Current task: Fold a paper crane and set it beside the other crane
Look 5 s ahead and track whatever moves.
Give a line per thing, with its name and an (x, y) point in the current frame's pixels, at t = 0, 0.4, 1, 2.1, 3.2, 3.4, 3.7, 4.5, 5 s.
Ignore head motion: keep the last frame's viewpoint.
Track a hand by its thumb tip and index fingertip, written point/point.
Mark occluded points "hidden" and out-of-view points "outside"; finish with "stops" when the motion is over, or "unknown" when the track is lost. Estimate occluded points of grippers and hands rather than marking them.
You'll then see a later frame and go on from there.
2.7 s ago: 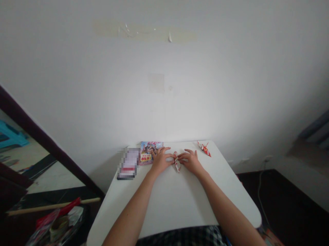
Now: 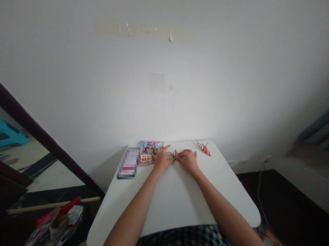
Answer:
right hand: (178, 157)/(177, 160) (178, 157)/(178, 160) (179, 157)/(178, 157) (178, 158)/(176, 157) (178, 158)/(176, 152) (178, 158)/(177, 152) (179, 158)/(178, 153) (180, 159)/(177, 154) (180, 158)/(179, 155)

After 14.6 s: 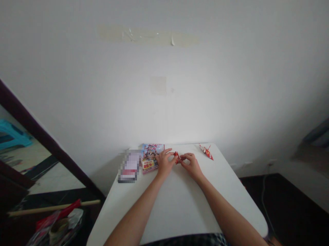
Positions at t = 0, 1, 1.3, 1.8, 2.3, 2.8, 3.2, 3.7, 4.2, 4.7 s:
left hand: (176, 157)/(176, 155) (175, 156)/(176, 157) (173, 154)/(174, 156) (175, 156)/(175, 156) (175, 157)/(175, 158) (175, 157)/(175, 158) (175, 156)/(174, 157) (177, 159)/(176, 159) (177, 162)/(177, 160) (177, 163)/(178, 162)

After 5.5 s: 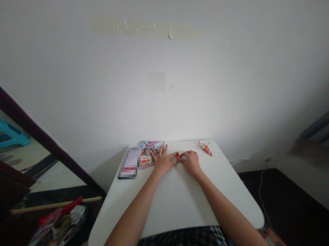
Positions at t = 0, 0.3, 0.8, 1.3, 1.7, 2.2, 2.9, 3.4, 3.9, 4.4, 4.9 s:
left hand: (177, 159)/(177, 153) (176, 159)/(176, 152) (176, 159)/(176, 157) (176, 159)/(175, 157) (176, 158)/(176, 157) (175, 158)/(176, 158) (176, 160)/(176, 160) (177, 161)/(176, 161) stops

